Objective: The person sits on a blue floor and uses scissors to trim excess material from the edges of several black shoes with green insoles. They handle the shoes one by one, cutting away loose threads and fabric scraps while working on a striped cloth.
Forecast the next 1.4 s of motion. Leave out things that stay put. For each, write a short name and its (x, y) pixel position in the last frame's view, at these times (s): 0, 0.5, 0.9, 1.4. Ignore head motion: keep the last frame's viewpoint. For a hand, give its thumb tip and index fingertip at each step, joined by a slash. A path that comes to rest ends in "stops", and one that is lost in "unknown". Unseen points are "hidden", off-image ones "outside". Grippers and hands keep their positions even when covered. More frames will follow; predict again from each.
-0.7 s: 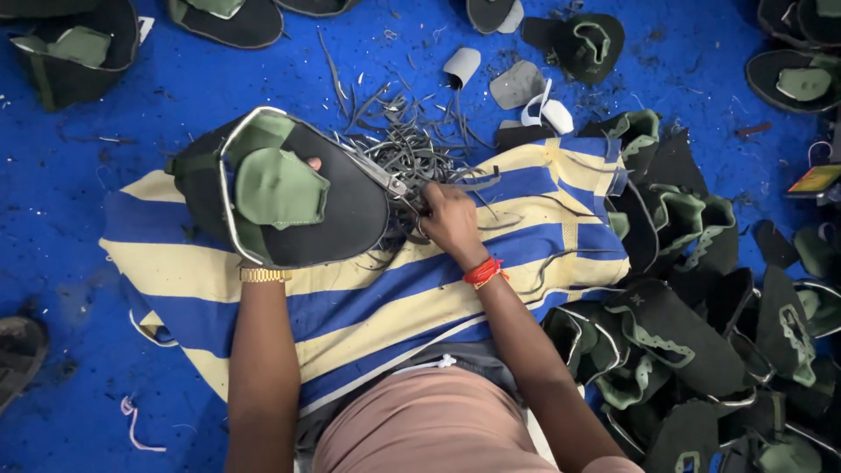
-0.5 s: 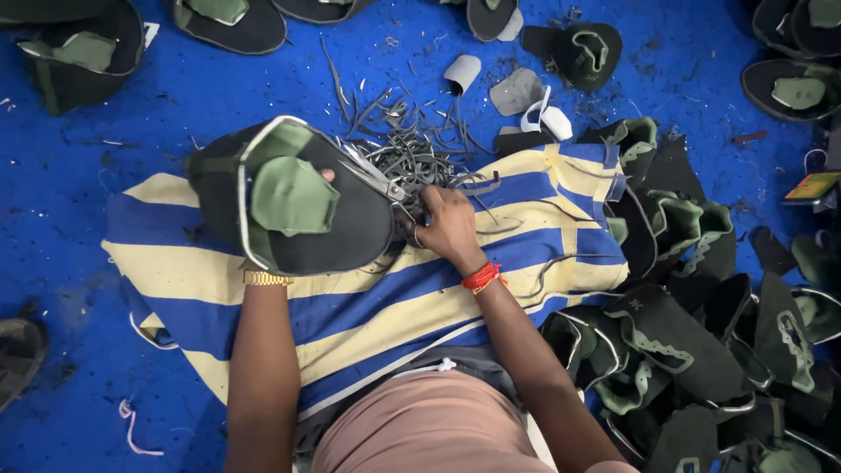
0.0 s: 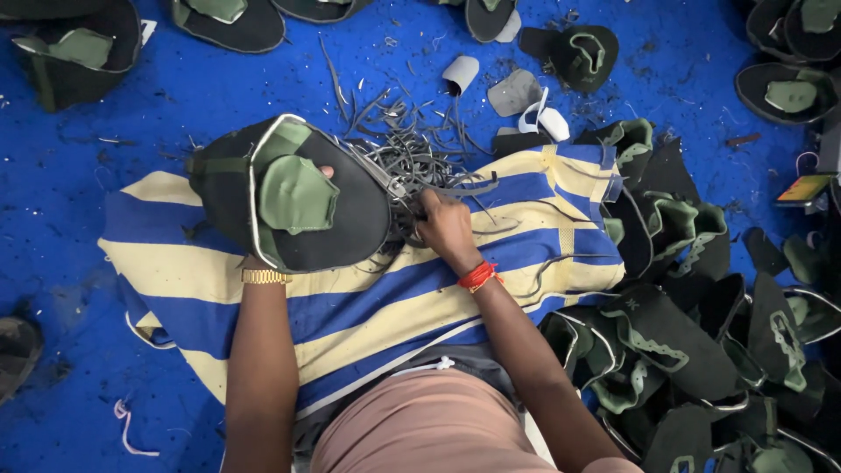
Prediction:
black shoe upper with green lining: (290, 194) (297, 199) (301, 203) (355, 221)
metal scissors: (394, 192) (393, 190) (394, 194) (431, 176)
left hand: (256, 254)/(281, 237) (253, 255)/(277, 236) (292, 205)/(310, 190) (315, 206)/(329, 192)
right hand: (420, 215)/(426, 205) (411, 217)/(423, 206) (406, 220)/(422, 204) (409, 215)/(405, 215)

